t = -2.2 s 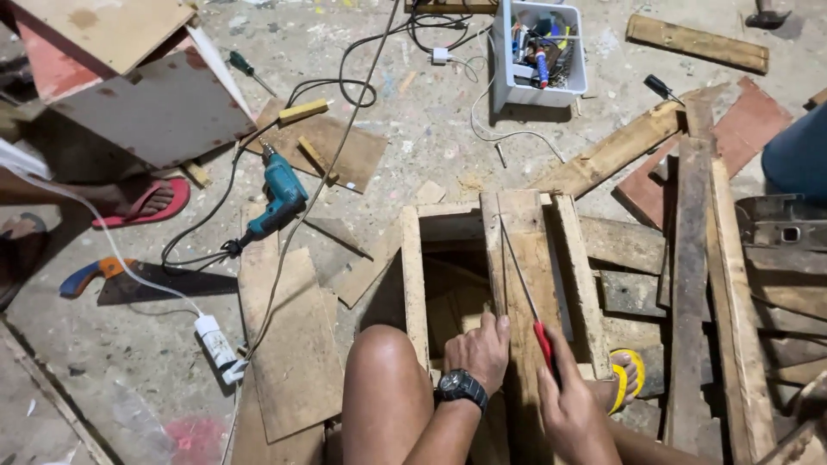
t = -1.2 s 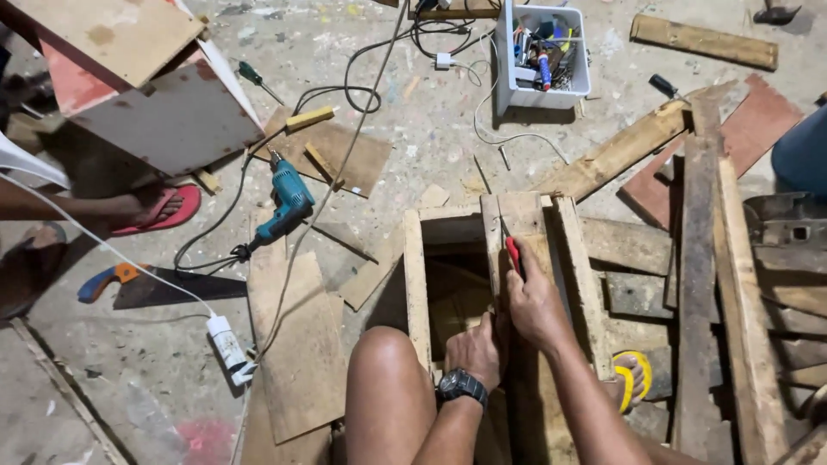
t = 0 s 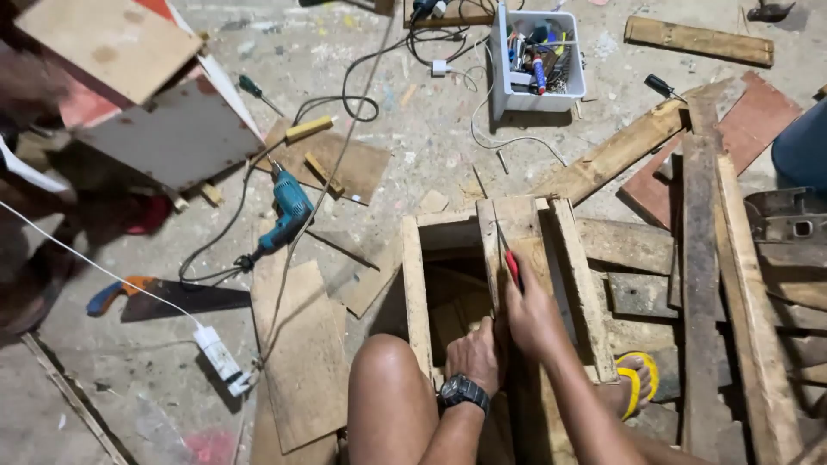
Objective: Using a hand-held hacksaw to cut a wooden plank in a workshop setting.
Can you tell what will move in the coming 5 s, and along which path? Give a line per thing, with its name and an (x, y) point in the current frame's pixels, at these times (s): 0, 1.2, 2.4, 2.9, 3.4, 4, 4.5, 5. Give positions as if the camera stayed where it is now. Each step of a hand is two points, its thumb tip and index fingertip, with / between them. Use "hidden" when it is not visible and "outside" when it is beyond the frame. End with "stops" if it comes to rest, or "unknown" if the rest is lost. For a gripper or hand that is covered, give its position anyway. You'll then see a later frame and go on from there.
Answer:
red-handled hand saw: (503, 240) (530, 316) (507, 252) (500, 228) (520, 296) (531, 306) (509, 252) (502, 230)
left hand: (487, 338)/(485, 323) (499, 322)/(490, 337) (490, 327)/(484, 326) (488, 335)/(488, 326) (498, 322)/(487, 336) (499, 318)/(490, 332) (491, 331)/(485, 332) (479, 334)/(483, 320)
right hand: (513, 289)/(516, 251) (539, 380)/(544, 332) (514, 313)/(519, 273) (511, 277)/(515, 239) (529, 350)/(535, 306) (540, 376)/(545, 323) (512, 308)/(518, 273) (512, 281)/(515, 242)

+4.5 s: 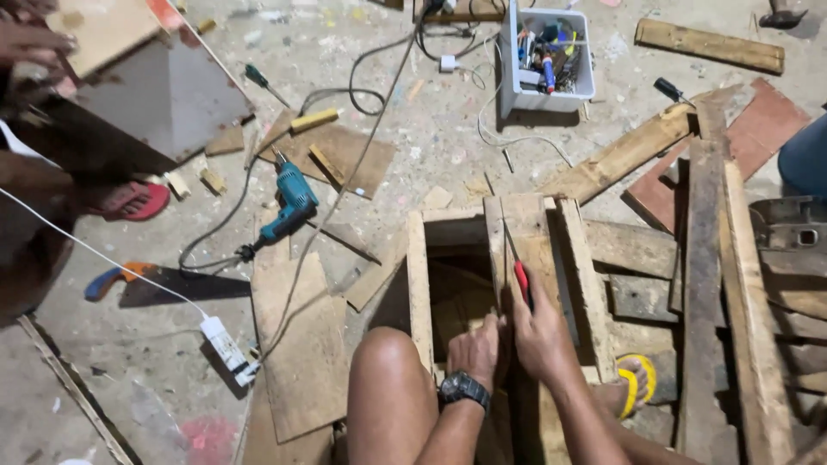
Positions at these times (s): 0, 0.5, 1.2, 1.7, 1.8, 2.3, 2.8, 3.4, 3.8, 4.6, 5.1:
red-handled hand saw: (513, 248) (506, 226) (507, 224) (520, 274) (504, 236) (528, 304) (526, 306) (518, 257) (515, 254) (508, 235) (520, 265)
left hand: (493, 327)/(488, 328) (482, 331)/(486, 317) (484, 336)/(487, 319) (501, 323)/(491, 335) (489, 339)/(488, 322) (501, 321)/(492, 338) (498, 320)/(489, 335) (496, 325)/(491, 330) (493, 332)/(491, 334) (481, 339)/(485, 319) (503, 323)/(493, 336)
right hand: (516, 303)/(522, 269) (515, 277)/(519, 239) (514, 271)/(521, 233) (523, 328)/(530, 290) (516, 289)/(518, 250) (538, 364)/(544, 317) (538, 370)/(543, 321) (523, 316)/(530, 280) (521, 306)/(525, 270) (514, 287)/(521, 247) (525, 324)/(532, 286)

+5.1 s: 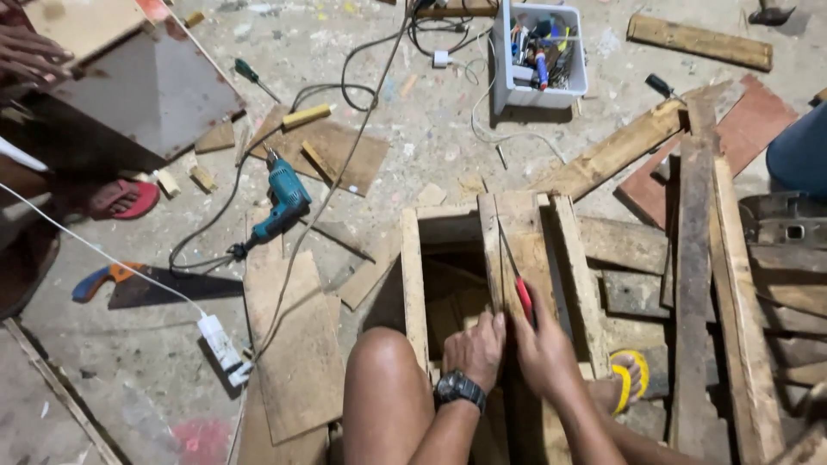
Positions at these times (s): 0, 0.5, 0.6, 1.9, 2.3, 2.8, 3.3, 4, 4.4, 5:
red-handled hand saw: (514, 265) (525, 313) (522, 302) (529, 316) (501, 243) (504, 244) (532, 313) (510, 255) (518, 268) (528, 304)
left hand: (498, 323)/(489, 336) (495, 322)/(486, 339) (495, 323)/(486, 340) (497, 318)/(488, 332) (486, 338)/(484, 332) (489, 346)/(485, 329) (501, 320)/(491, 332) stops
right hand: (520, 323)/(526, 286) (534, 376)/(538, 330) (530, 366)/(533, 321) (542, 381)/(549, 331) (509, 293)/(515, 263) (513, 299)/(518, 263) (539, 373)/(544, 328) (517, 315)/(522, 270) (523, 325)/(524, 283) (538, 367)/(539, 320)

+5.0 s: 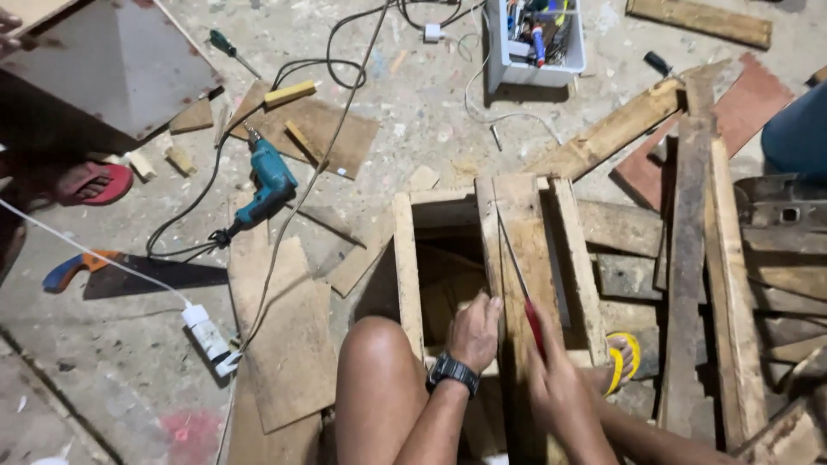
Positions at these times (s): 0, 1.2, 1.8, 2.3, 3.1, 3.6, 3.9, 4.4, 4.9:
red-handled hand saw: (522, 284) (534, 312) (522, 287) (502, 224) (518, 267) (507, 221) (534, 310) (522, 267) (509, 221)
right hand: (531, 346)/(532, 300) (543, 381)/(549, 330) (532, 355)/(536, 305) (508, 278)/(514, 239) (525, 338)/(531, 293) (510, 271)/(515, 237) (543, 380)/(552, 327) (526, 330)/(531, 285) (512, 268)/(513, 232)

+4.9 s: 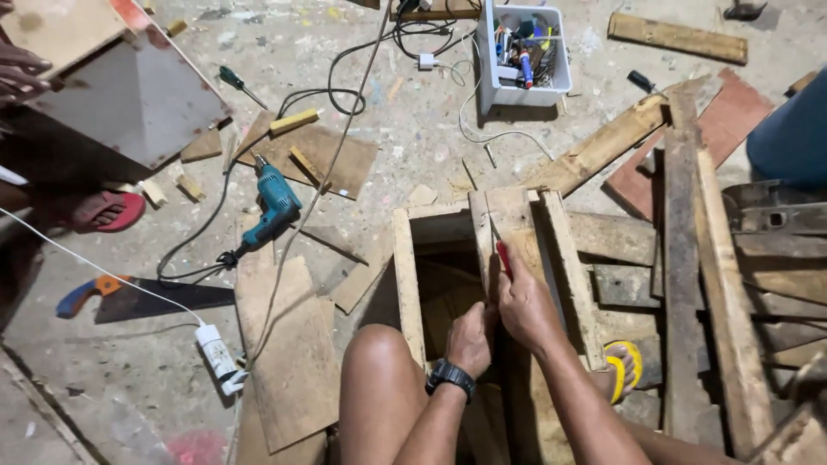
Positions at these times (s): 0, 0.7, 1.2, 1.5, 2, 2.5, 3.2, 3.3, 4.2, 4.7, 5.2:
red-handled hand saw: (495, 231) (495, 232) (501, 252) (509, 280) (495, 225) (503, 251) (498, 239) (493, 223) (517, 307) (493, 228) (507, 264)
left hand: (481, 305)/(488, 326) (484, 310)/(484, 320) (487, 307)/(485, 320) (488, 306)/(485, 326) (480, 309)/(482, 309) (488, 300)/(487, 321) (483, 308)/(485, 308) (481, 309)/(485, 306) (489, 309)/(483, 331) (481, 310)/(483, 318) (492, 311)/(491, 323)
right hand: (500, 277)/(499, 242) (504, 286)/(506, 248) (510, 306)/(513, 266) (517, 338)/(522, 293) (502, 277)/(506, 240) (510, 303)/(513, 266) (506, 289)/(511, 254) (501, 274)/(506, 241) (527, 373)/(530, 326) (501, 279)/(505, 244) (515, 317)/(518, 278)

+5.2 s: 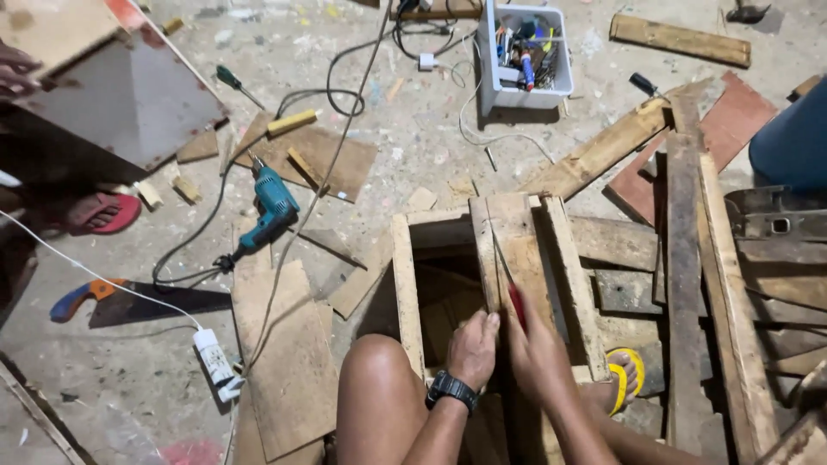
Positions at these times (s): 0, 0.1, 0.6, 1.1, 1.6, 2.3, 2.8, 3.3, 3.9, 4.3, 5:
red-handled hand saw: (507, 271) (498, 242) (526, 316) (531, 336) (498, 252) (500, 260) (500, 244) (520, 311) (532, 336) (505, 267) (512, 289)
right hand: (515, 325)/(518, 285) (506, 295)/(511, 256) (537, 382)/(538, 333) (542, 407)/(547, 356) (506, 305)/(511, 269) (509, 313)/(514, 275) (509, 296)/(513, 261) (525, 363)/(532, 322) (541, 399)/(544, 351) (513, 321)/(518, 282) (520, 351)/(525, 308)

